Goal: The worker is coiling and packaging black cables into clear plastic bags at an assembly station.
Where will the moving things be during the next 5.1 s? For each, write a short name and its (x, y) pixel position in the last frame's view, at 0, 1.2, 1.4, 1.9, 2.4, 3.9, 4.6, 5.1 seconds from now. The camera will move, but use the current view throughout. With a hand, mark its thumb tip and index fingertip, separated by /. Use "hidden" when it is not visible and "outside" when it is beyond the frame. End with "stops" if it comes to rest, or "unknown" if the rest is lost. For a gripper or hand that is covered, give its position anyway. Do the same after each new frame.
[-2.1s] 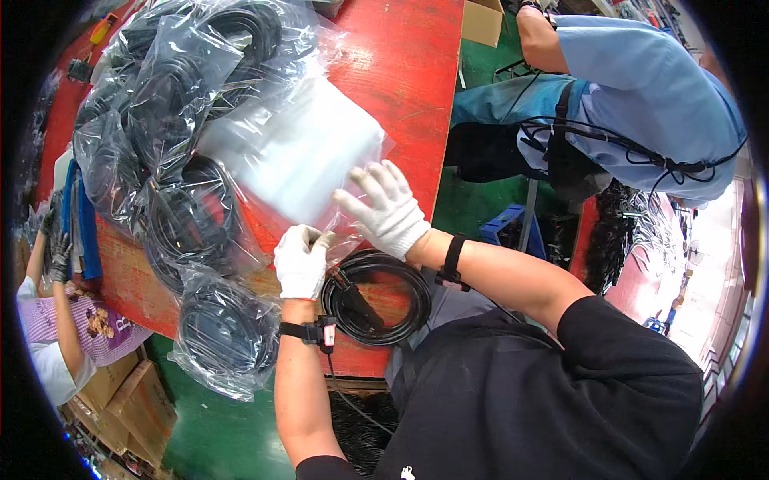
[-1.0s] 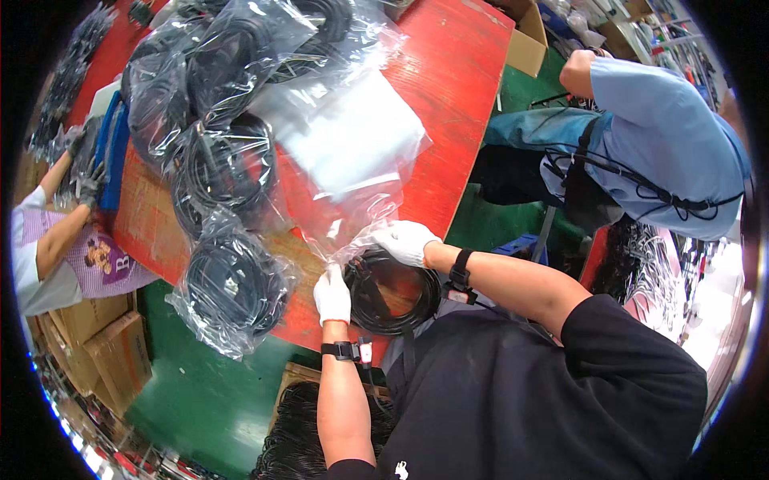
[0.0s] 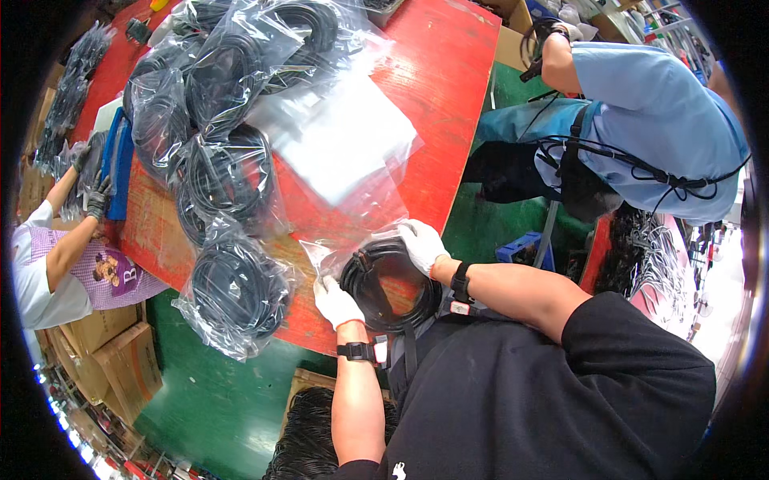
coiled black cable with clamp: (389, 284) (386, 288) (393, 287) (390, 292) (387, 290) (391, 279) (222, 232) (229, 185)
clear plastic bag: (348, 226) (340, 242) (349, 239) (344, 250) (346, 254) (382, 271) (225, 219) (228, 183)
left hand: (325, 274)/(327, 273) (328, 293)/(332, 296) (337, 297)/(337, 295) (341, 310)/(345, 304) (344, 310)/(345, 314) (358, 339)/(368, 347) (220, 323)/(234, 322) (241, 223)/(244, 224)
right hand: (401, 227)/(398, 229) (397, 234)/(393, 229) (408, 233)/(401, 227) (402, 237)/(395, 229) (406, 241)/(414, 243) (446, 281)/(450, 284) (350, 226)/(357, 244) (530, 263)/(529, 265)

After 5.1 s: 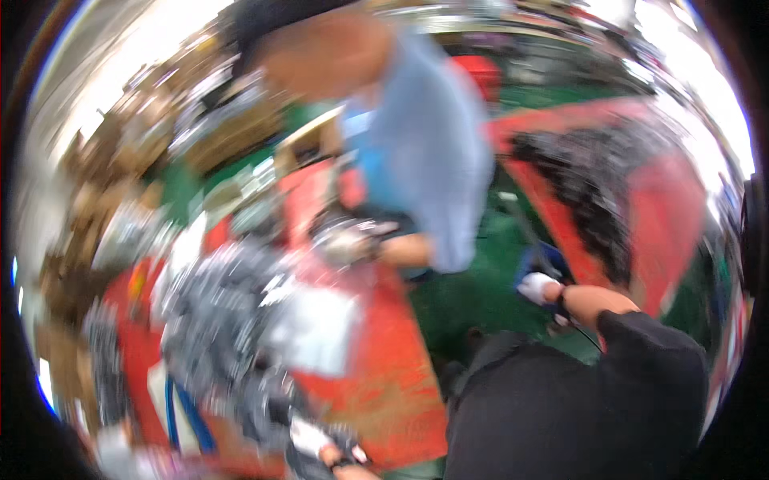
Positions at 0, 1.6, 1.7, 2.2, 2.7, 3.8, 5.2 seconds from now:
coiled black cable with clamp: (274, 408) hidden hidden hidden (286, 426) stops
clear plastic bag: (274, 406) hidden hidden hidden (286, 426) stops
black cable with clamp: hidden (643, 229) (637, 223) (606, 257) (492, 318) (440, 394) (382, 437)
left hand: (296, 426)/(300, 425) (605, 234)/(599, 241) (620, 227)/(614, 232) (597, 271)/(590, 282) (369, 408)/(378, 408) (397, 426)/(431, 415) (312, 455)/(333, 457)
right hand: (513, 296)/(517, 295) (636, 250)/(631, 250) (628, 252)/(623, 250) (609, 278)/(613, 266) (581, 270)/(579, 263) (395, 336)/(382, 334) (416, 370)/(403, 367)

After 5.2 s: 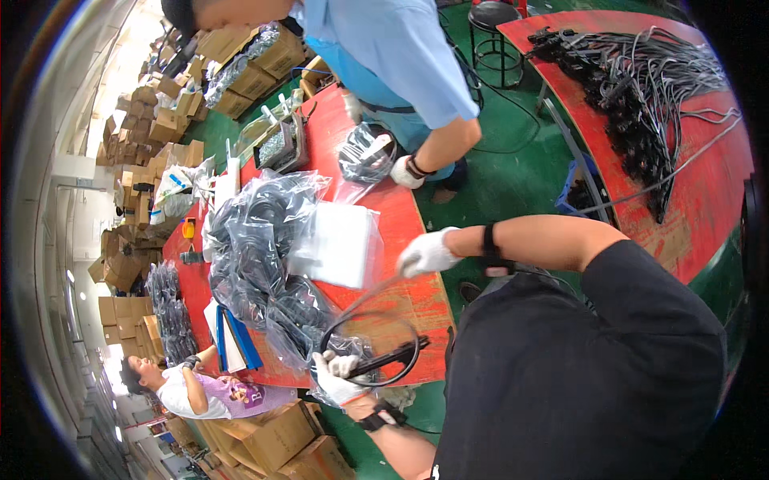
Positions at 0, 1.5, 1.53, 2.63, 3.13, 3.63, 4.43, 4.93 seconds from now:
black cable with clamp: (373, 346) (370, 336) (369, 333) (375, 340) (387, 298) (469, 290) (345, 356) (366, 320)
left hand: (311, 356)/(327, 360) (322, 352)/(336, 357) (324, 345)/(340, 350) (317, 354)/(329, 366) (332, 291)/(352, 298) (434, 273)/(436, 296) (301, 375)/(319, 381) (320, 325)/(339, 332)
right hand: (411, 281)/(404, 276) (522, 278)/(511, 276) (516, 293)/(505, 291) (545, 250)/(535, 245) (475, 318)/(467, 310) (437, 260)/(432, 246) (489, 328)/(481, 321) (468, 333)/(462, 326)

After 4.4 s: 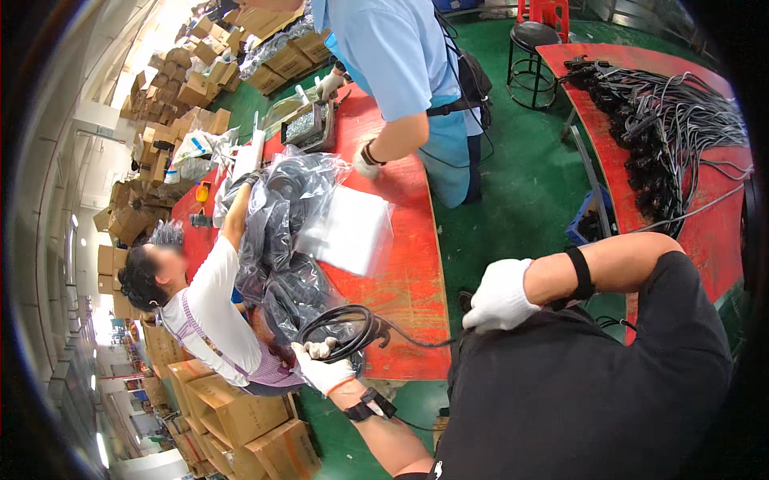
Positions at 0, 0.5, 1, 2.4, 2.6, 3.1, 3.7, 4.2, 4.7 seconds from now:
black cable with clamp: (339, 334) (368, 300) (477, 275) (445, 234) (498, 248) (516, 273) (338, 331) (375, 275) (488, 264)
left hand: (291, 347)/(307, 355) (321, 298)/(337, 309) (447, 265)/(439, 287) (391, 201)/(401, 222) (478, 199)/(486, 215) (508, 269)/(500, 270) (289, 343)/(294, 349) (310, 268)/(318, 286) (436, 237)/(465, 245)
right hand: (486, 330)/(479, 323) (466, 328)/(460, 321) (454, 237)/(440, 225) (519, 295)/(520, 287) (513, 265)/(522, 253) (521, 240)/(519, 225) (468, 290)/(468, 283) (497, 307)/(489, 296) (457, 251)/(449, 236)

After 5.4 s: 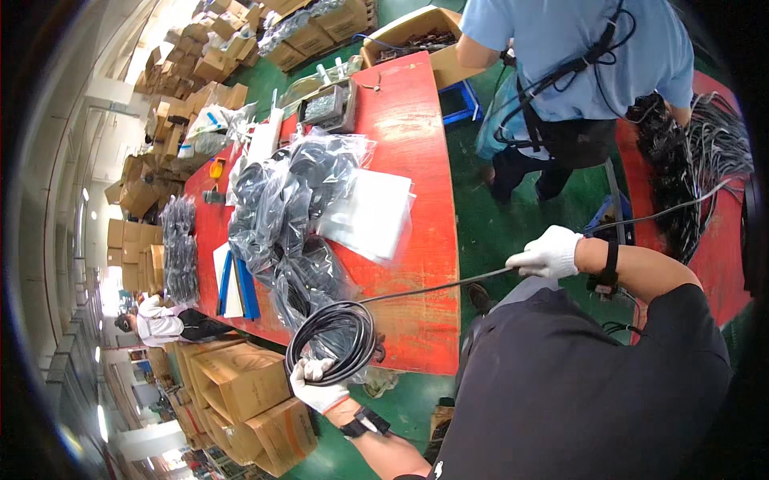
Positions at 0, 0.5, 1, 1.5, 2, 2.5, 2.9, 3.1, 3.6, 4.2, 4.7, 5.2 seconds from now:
black cable with clamp: (333, 343) (426, 251) (494, 265) (392, 284) (513, 254) (460, 299) (430, 296) (435, 275) (556, 259) (559, 274) (474, 304) (448, 341)
left hand: (294, 365)/(299, 370) (390, 249)/(403, 245) (444, 272)/(459, 263) (345, 292)/(349, 290) (488, 267)/(494, 254) (429, 311)/(433, 300) (379, 299)/(389, 296) (375, 276)/(390, 274) (558, 247)/(557, 253) (539, 269)/(538, 268) (449, 321)/(456, 307) (431, 367)/(436, 349)
right hand: (527, 272)/(513, 267) (485, 307)/(480, 296) (496, 207)/(486, 203) (565, 284)/(555, 275) (506, 264)/(506, 252) (609, 224)/(605, 210) (570, 270)/(559, 260) (556, 293)/(550, 286) (537, 322)/(537, 319) (588, 267)/(590, 228) (501, 248)/(484, 220) (411, 267)/(401, 258)

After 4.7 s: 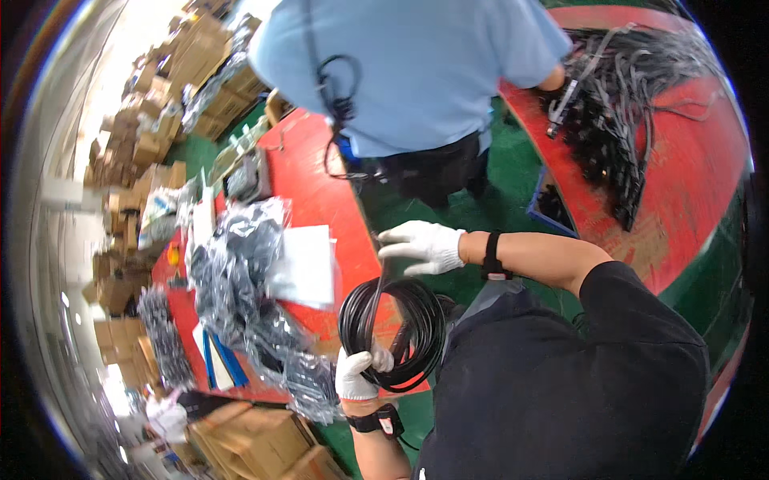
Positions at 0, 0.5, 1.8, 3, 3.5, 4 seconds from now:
black cable with clamp: (392, 332) (387, 367) (378, 343) (335, 334) (365, 315) (362, 321)
left hand: (365, 355)/(372, 340) (373, 395)/(375, 378) (359, 356)/(366, 358) (357, 335)/(349, 325) (403, 326)/(395, 320) (342, 319)/(331, 326)
right hand: (411, 271)/(383, 253) (339, 310)/(330, 304) (389, 327)/(387, 321) (358, 344)/(347, 336) (386, 318)/(391, 319) (364, 303)/(361, 279)

